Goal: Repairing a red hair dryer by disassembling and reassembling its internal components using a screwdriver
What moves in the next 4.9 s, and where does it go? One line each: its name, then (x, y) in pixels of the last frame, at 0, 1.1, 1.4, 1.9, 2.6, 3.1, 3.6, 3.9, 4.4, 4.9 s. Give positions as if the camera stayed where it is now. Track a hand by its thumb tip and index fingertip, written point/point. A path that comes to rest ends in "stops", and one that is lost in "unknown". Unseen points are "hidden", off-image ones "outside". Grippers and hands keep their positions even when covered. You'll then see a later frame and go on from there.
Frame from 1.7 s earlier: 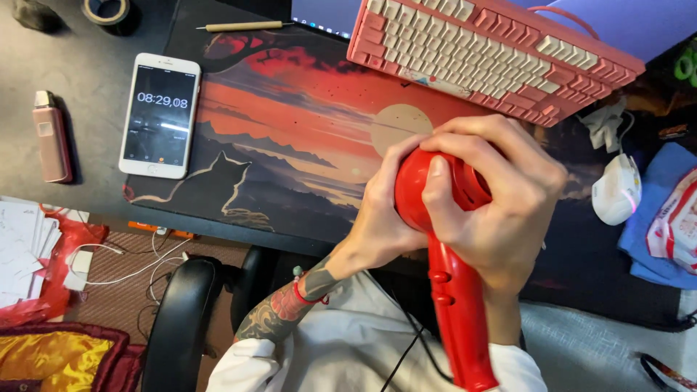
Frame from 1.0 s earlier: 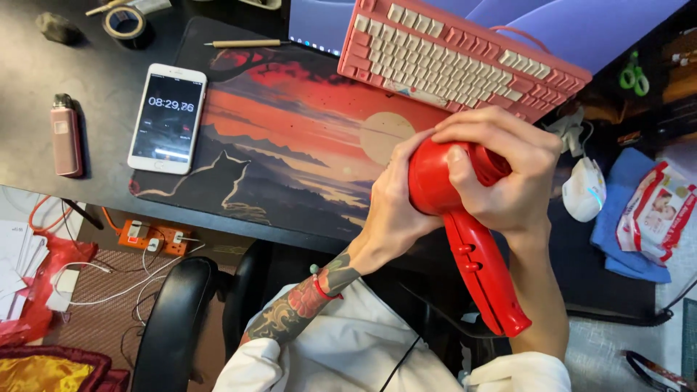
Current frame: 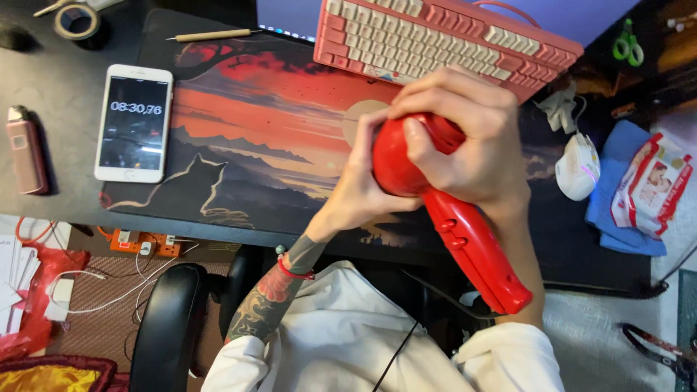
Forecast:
left hand: (426, 198)/(397, 117) (423, 192)/(390, 104) (421, 193)/(390, 107) (405, 183)/(365, 105) (433, 219)/(414, 131) (437, 242)/(451, 161) (404, 291)/(434, 226) (400, 284)/(430, 219) (359, 229)/(337, 118) (383, 216)/(361, 116)
right hand: (412, 118)/(395, 115) (406, 224)/(446, 203) (408, 228)/(445, 208) (416, 243)/(445, 224) (574, 156)/(536, 99) (506, 154)/(448, 164) (564, 243)/(456, 244) (549, 225)/(454, 232) (447, 174)/(447, 160) (418, 187)/(414, 182)

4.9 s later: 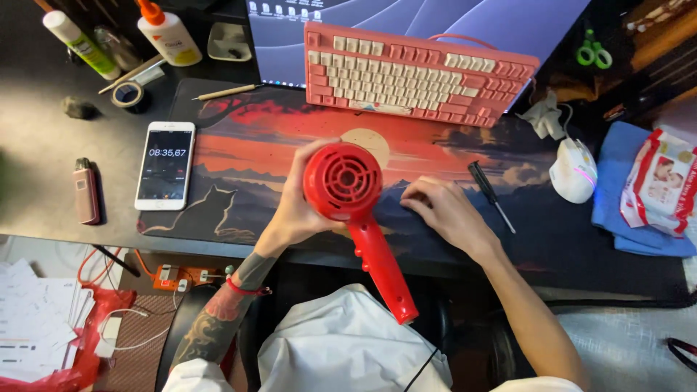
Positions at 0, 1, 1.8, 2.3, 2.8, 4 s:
black-handled screwdriver: (488, 192) (488, 192) (488, 192) (490, 186) (466, 166) (391, 166)
small silver screw: (401, 210) (373, 224) (370, 221) (356, 206) stops
left hand: (361, 225)/(331, 141) (366, 217)/(336, 142) (363, 213)/(333, 138) (353, 207)/(323, 127) (351, 207)/(322, 129) (349, 212)/(324, 130)
right hand: (406, 203)/(401, 199) (372, 226)/(376, 221) (407, 204)/(402, 196) (477, 192)/(488, 178) (461, 178)/(507, 123) (397, 185)/(417, 113)

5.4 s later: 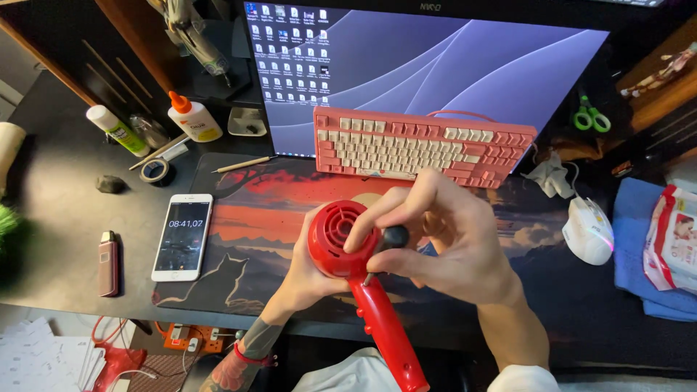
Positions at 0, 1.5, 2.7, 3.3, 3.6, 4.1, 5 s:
black-handled screwdriver: (388, 245) (378, 251) (379, 245) (373, 240) (370, 257) (373, 261) (373, 255)
right hand: (376, 264)/(400, 230) (393, 271)/(401, 239) (371, 274)/(388, 235) (360, 263)/(375, 223) (394, 257)/(340, 249) (400, 269)/(346, 263) (364, 281)/(388, 248)

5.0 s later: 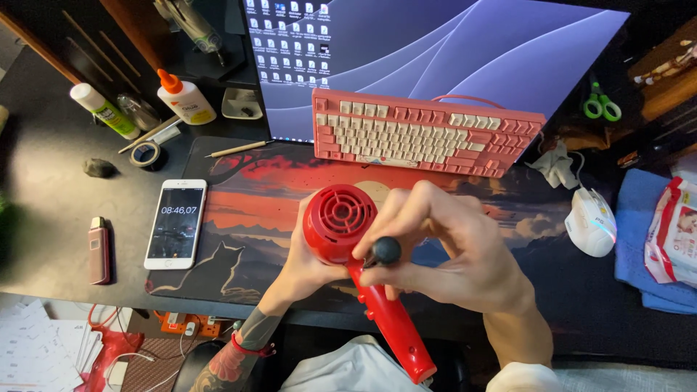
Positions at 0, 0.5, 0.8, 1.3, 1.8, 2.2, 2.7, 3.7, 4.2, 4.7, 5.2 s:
right hand: (368, 279)/(393, 244) (386, 255)/(348, 242) (356, 293)/(381, 244) (401, 254)/(352, 245) (364, 276)/(347, 243) (374, 280)/(380, 229) (390, 305)/(344, 236) (373, 278)/(376, 228) (369, 273)/(376, 229) (388, 263)/(355, 256) (373, 265)/(359, 244)

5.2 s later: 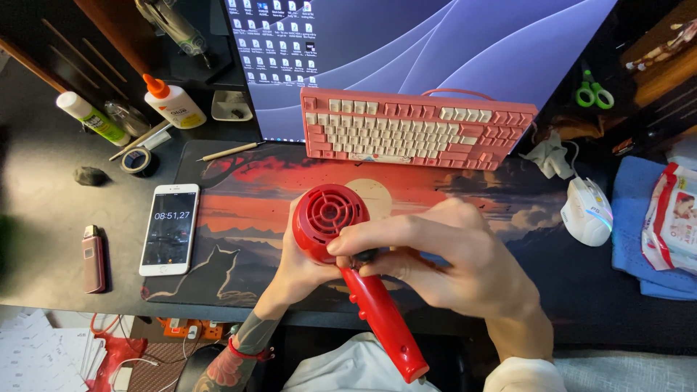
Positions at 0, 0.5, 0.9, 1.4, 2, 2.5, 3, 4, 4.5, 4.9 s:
black-handled screwdriver: (364, 256) (363, 260) (364, 257) (357, 255) (367, 253) (370, 261) (523, 194) (467, 324) (448, 365) (451, 360)
left hand: (357, 273)/(325, 196) (357, 268)/(326, 201) (356, 268)/(325, 200) (353, 271)/(288, 213) (344, 309)/(373, 262) (364, 326)/(375, 268) (366, 322)/(370, 276) (358, 326)/(368, 265) (360, 324)/(370, 270) (362, 322)/(370, 270)
right hand: (360, 265)/(344, 244) (363, 268)/(348, 244) (357, 270)/(347, 238) (355, 260)/(339, 234) (361, 262)/(350, 229) (361, 264)/(354, 230) (513, 205)/(512, 158) (406, 324)/(405, 313) (395, 363)/(387, 356) (405, 357)/(387, 356)

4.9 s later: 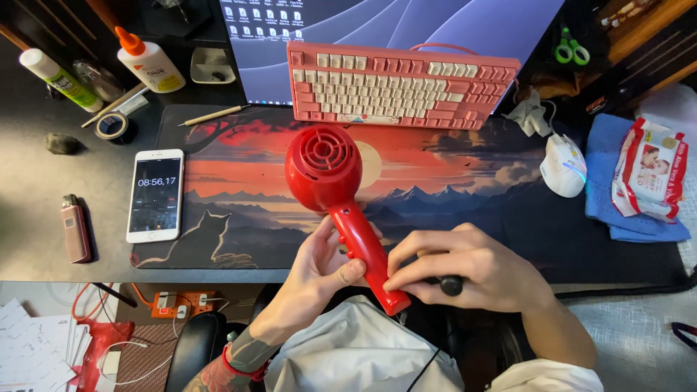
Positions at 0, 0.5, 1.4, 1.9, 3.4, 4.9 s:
black-handled screwdriver: (448, 284) (443, 283) (506, 288) (482, 284) (452, 285) (435, 293)
right hand: (405, 286)/(388, 287) (401, 289)/(383, 288) (582, 329)/(541, 314) (535, 320)/(504, 307) (453, 316)/(440, 304) (444, 338)/(441, 274)

